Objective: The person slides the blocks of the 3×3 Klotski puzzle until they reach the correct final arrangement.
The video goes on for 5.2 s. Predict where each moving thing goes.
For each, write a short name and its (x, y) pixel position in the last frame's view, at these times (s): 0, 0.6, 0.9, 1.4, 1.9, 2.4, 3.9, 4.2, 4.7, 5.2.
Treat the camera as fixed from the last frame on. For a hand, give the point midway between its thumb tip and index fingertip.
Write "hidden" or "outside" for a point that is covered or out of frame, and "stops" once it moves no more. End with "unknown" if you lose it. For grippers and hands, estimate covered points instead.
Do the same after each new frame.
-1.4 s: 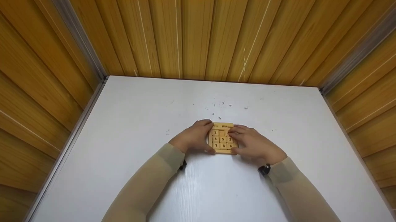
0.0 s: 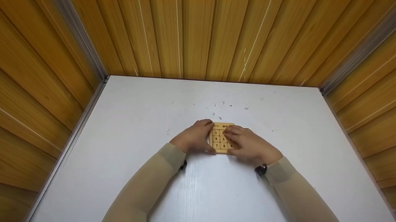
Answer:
right hand: (230, 144) (237, 150) (237, 150) (237, 150) (236, 148) (236, 147) (238, 149) (240, 153) (240, 158) (239, 158)

